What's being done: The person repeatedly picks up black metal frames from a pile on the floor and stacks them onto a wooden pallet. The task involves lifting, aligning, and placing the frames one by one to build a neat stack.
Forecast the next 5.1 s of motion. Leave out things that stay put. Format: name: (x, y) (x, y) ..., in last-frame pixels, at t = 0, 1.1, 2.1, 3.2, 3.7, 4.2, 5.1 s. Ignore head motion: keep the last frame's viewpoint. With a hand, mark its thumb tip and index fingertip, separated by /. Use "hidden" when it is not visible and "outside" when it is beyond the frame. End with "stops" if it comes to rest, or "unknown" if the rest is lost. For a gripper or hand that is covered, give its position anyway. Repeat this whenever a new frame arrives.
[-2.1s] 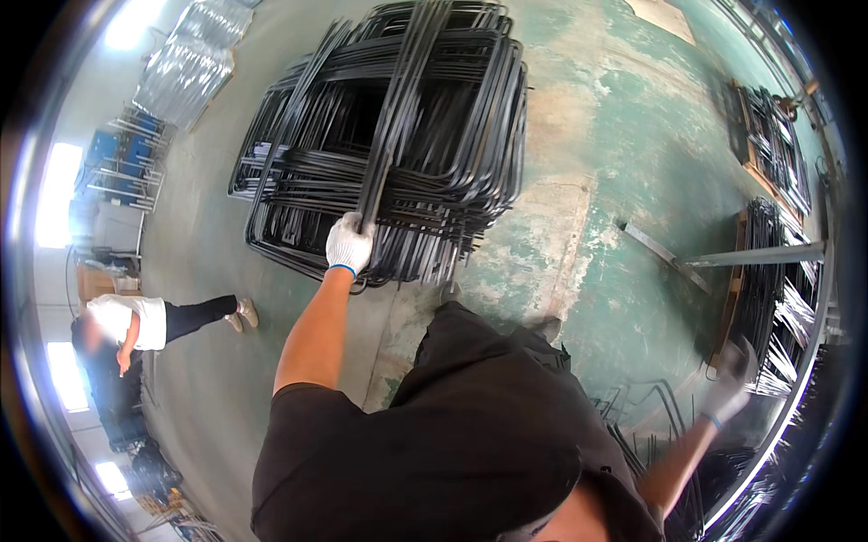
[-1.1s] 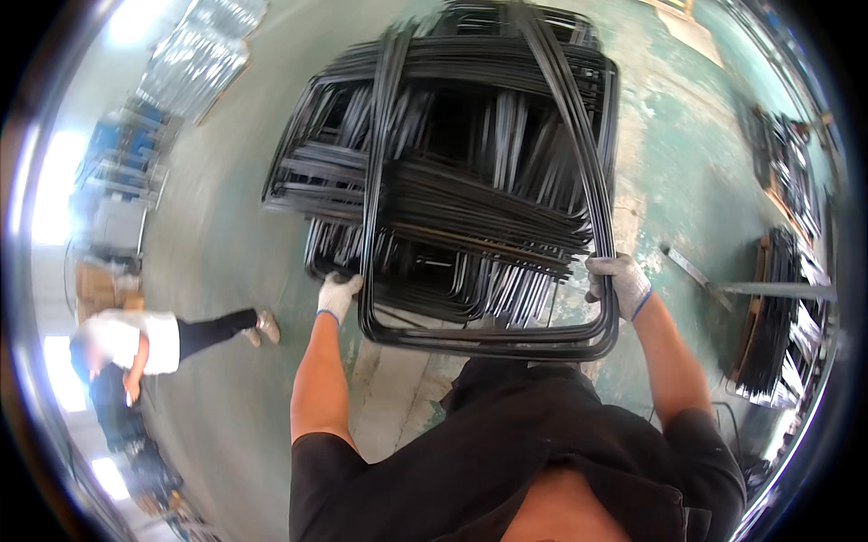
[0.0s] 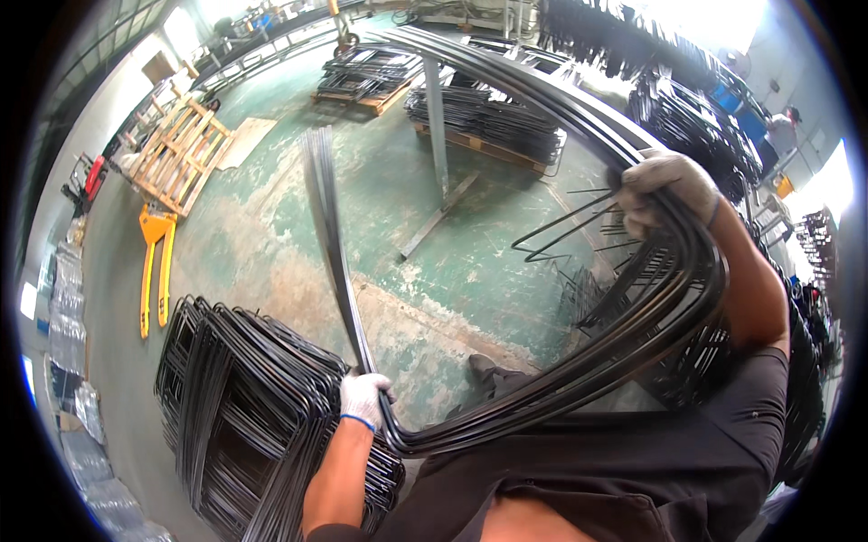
bundle of black U-shaped metal frames: (556, 393) (638, 265) hidden hidden hidden hidden hidden
bundle of black U-shaped metal frames: hidden hidden (286, 355) (306, 213) (452, 147) (761, 228) (822, 311)
left hand: (384, 381)/(379, 377) (592, 303)/(590, 303) (321, 460)/(319, 457) (292, 410)/(293, 403) (280, 374)/(268, 368) (464, 258)/(463, 248) (571, 245)/(569, 244)
right hand: (626, 170)/(632, 189) (642, 218)/(650, 191) (294, 394)/(305, 349) (337, 245)/(331, 241) (460, 252)/(452, 229) (695, 344)/(717, 304) (726, 397)/(751, 374)

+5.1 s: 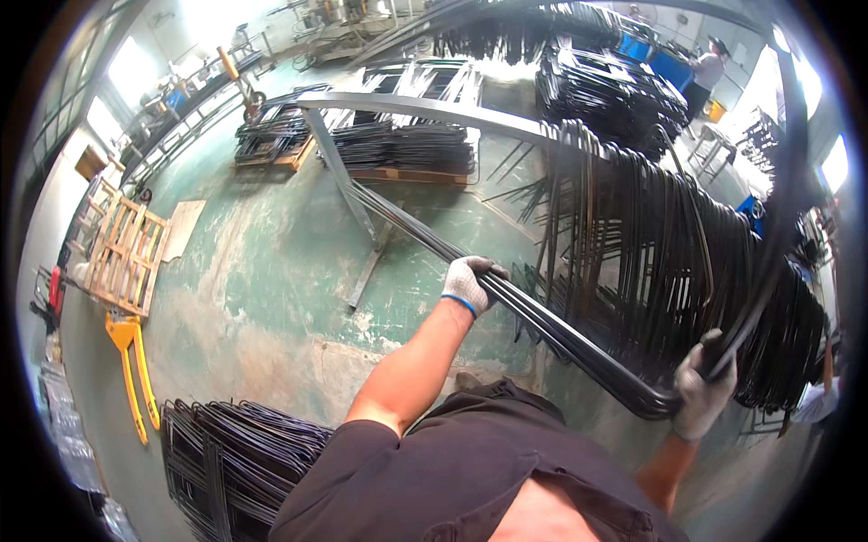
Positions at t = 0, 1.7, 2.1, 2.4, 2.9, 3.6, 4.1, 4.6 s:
bundle of black U-shaped metal frames: hidden outside outside (224, 539) outside hidden (203, 533) (392, 290)
left hand: (488, 262)/(485, 262) outside outside (266, 534)/(261, 527) outside/(247, 532) unknown
right hand: (684, 365)/(709, 332) outside (283, 501)/(284, 501) (252, 510)/(229, 490) (245, 538)/(239, 531) unknown

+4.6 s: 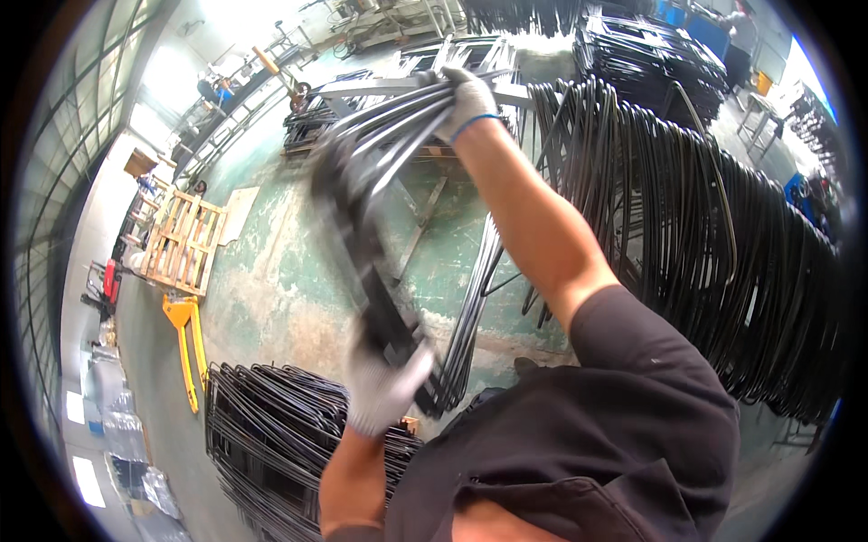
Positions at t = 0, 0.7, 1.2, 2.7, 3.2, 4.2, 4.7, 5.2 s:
bundle of black U-shaped metal frames: (359, 251) (543, 219) hidden hidden hidden hidden hidden hidden
left hand: (431, 349)/(396, 299) (385, 404)/(381, 394) outside/(385, 536) outside outside outside outside outside
right hand: (441, 64)/(438, 69) (534, 172)/(523, 153) (373, 496)/(353, 492) (415, 527)/(414, 508) (395, 533)/(392, 534) outside unknown

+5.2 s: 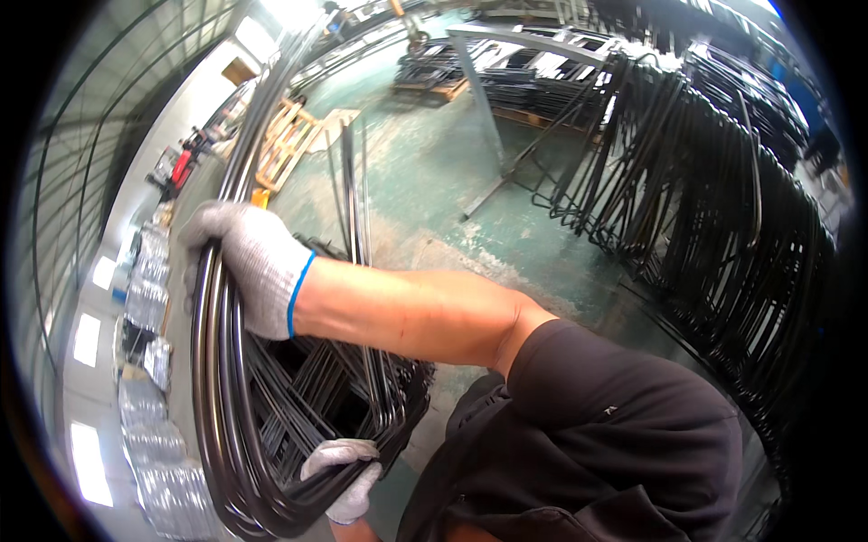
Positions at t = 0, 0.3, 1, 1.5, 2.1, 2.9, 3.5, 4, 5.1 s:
bundle of black U-shaped metal frames: (258, 501) (279, 314) (601, 148) (594, 166) hidden hidden hidden hidden hidden
bundle of black U-shaped metal frames: hidden hidden hidden (286, 276) (298, 285) (266, 272) (199, 212) (293, 77) (423, 149)
left hand: (381, 466)/(355, 456) (390, 368)/(364, 339) (587, 141)/(586, 131) (353, 265)/(341, 268) (328, 311)/(327, 329) (308, 337)/(301, 337) (182, 305)/(175, 291) (223, 159)/(217, 142) (348, 194)/(347, 191)
right hand: (186, 231)/(194, 238) (340, 76)/(345, 83) (541, 81)/(538, 66) (573, 136)/(582, 128) (331, 294)/(337, 283) (254, 270)/(254, 273) (195, 169)/(193, 176) (273, 77)/(270, 77) outside

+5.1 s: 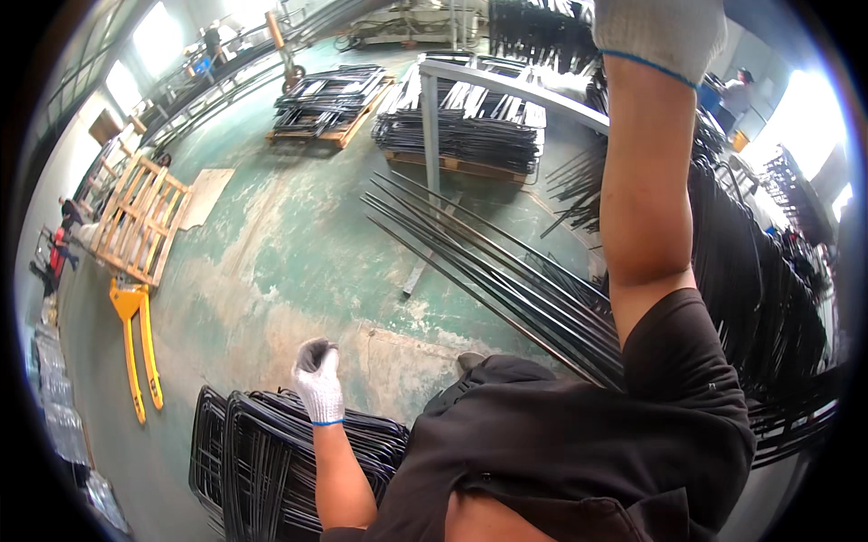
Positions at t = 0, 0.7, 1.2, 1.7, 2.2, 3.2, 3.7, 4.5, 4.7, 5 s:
bundle of black U-shaped metal frames: (570, 318) (802, 210) (592, 199) (523, 158) (523, 158) (627, 211) (697, 222) hidden hidden hidden
left hand: (332, 349)/(327, 343) (373, 342)/(368, 335) (377, 378)/(367, 372) (416, 300)/(414, 294) (404, 112)/(403, 114) (638, 182)/(639, 192) (709, 239)/(709, 226) (712, 253)/(702, 267) (649, 323)/(638, 320) (646, 402)/(639, 399)
right hand: outside (595, 49)/(608, 61) (554, 91)/(560, 104) (577, 190)/(582, 171) (648, 243)/(674, 227) (602, 230)/(654, 230) (691, 266)/(731, 258) (657, 327)/(673, 348) (612, 398)/(612, 425) (493, 456)/(470, 475)

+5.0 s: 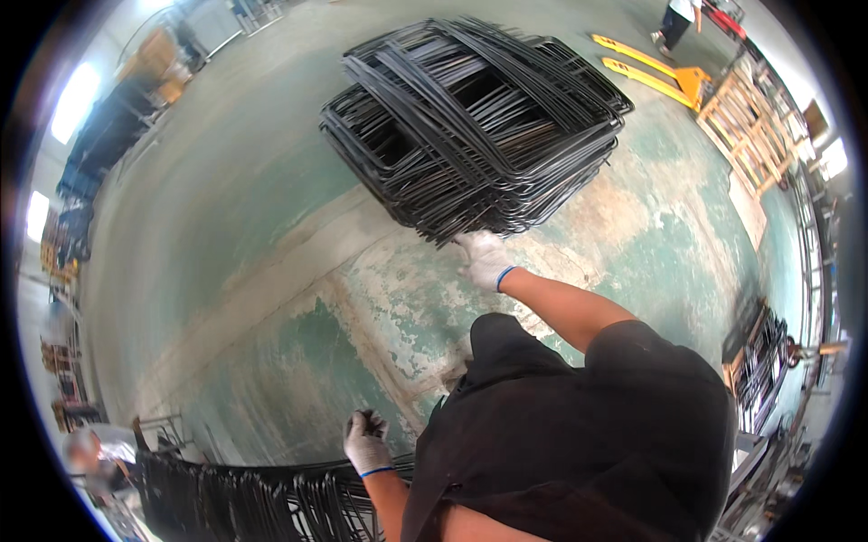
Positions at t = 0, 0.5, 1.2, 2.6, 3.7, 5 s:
bundle of black U-shaped metal frames: hidden (400, 143) (400, 143) (405, 122) (556, 28) (666, 330)
left hand: (354, 413)/(362, 411) (407, 222)/(409, 221) (343, 138)/(345, 140) (371, 37)/(373, 35) outside (554, 275)/(575, 279)
right hand: (459, 268)/(461, 239) (447, 172)/(462, 141) (426, 134)/(436, 115) (392, 79)/(399, 79) (461, 49)/(482, 36) outside

